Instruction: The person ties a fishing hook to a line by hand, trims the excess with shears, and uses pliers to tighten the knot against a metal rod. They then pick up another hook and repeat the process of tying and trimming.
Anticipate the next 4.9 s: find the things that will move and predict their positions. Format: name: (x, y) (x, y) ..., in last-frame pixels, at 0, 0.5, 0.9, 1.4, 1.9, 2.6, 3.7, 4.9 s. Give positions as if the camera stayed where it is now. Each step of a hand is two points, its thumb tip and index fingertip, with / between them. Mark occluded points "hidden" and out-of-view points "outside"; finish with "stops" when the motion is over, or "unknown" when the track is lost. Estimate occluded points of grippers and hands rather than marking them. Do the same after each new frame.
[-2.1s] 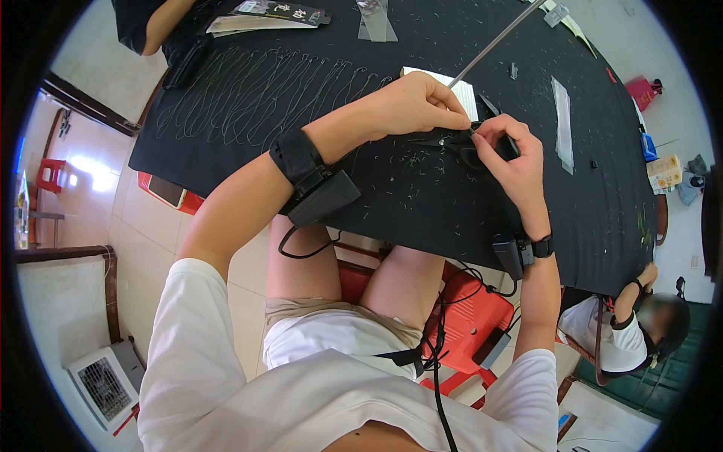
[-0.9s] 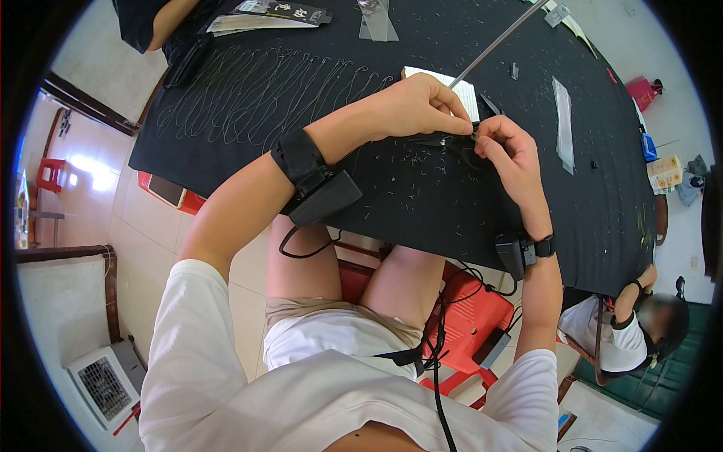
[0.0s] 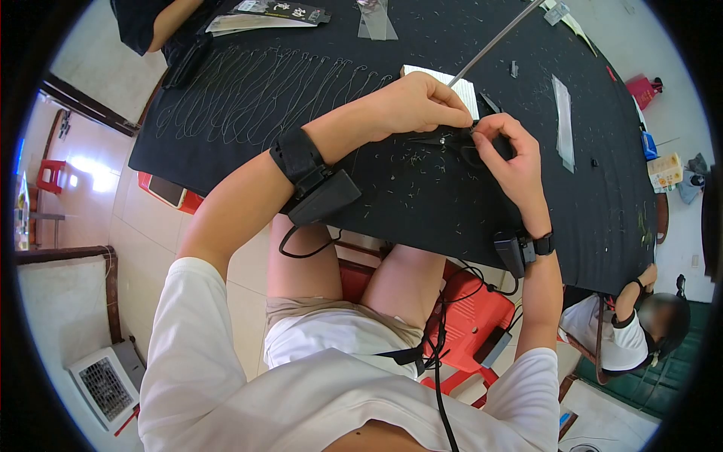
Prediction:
black scissors: (452, 141) (452, 141) (452, 141) (452, 141) (452, 141) (456, 153) (485, 101) (478, 102)
thin fishing line with hook: (472, 128) (472, 130) (474, 130) (474, 132) (473, 134) (450, 80) (443, 60) (446, 64)
left hand: (467, 122)/(466, 122) (467, 124)/(467, 126) (466, 124)/(466, 125) (464, 129)/(464, 129) (465, 130)/(464, 135) (449, 83)/(448, 85) (440, 61)/(438, 64) (445, 64)/(443, 69)
right hand: (476, 140)/(479, 132) (474, 140)/(479, 135) (479, 139)/(481, 133) (481, 141)/(482, 135) (481, 143)/(484, 136) (490, 148)/(487, 131) (487, 134)/(499, 120) (485, 132)/(499, 125)

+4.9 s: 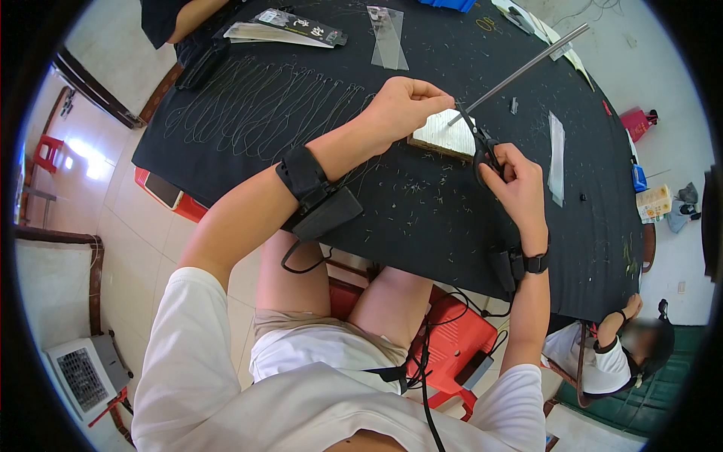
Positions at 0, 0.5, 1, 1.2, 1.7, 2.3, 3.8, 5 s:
black scissors: (479, 139) (478, 139) (476, 140) (476, 142) (478, 146) (478, 148) (479, 147) (498, 142)
thin fishing line with hook: (454, 102) (454, 102) (454, 103) (454, 105) (457, 110) (458, 110) (460, 111) (467, 115)
left hand: (453, 103)/(450, 105) (455, 104)/(451, 106) (454, 105)/(453, 105) (454, 107)/(452, 107) (455, 111)/(453, 111) (453, 112)/(451, 113) (455, 113)/(453, 111) (461, 116)/(458, 116)
right hand: (483, 168)/(497, 162) (481, 167)/(494, 163) (480, 168)/(495, 167) (481, 169)/(496, 168) (482, 173)/(496, 173) (483, 173)/(496, 174) (482, 173)/(496, 177) (491, 162)/(500, 169)

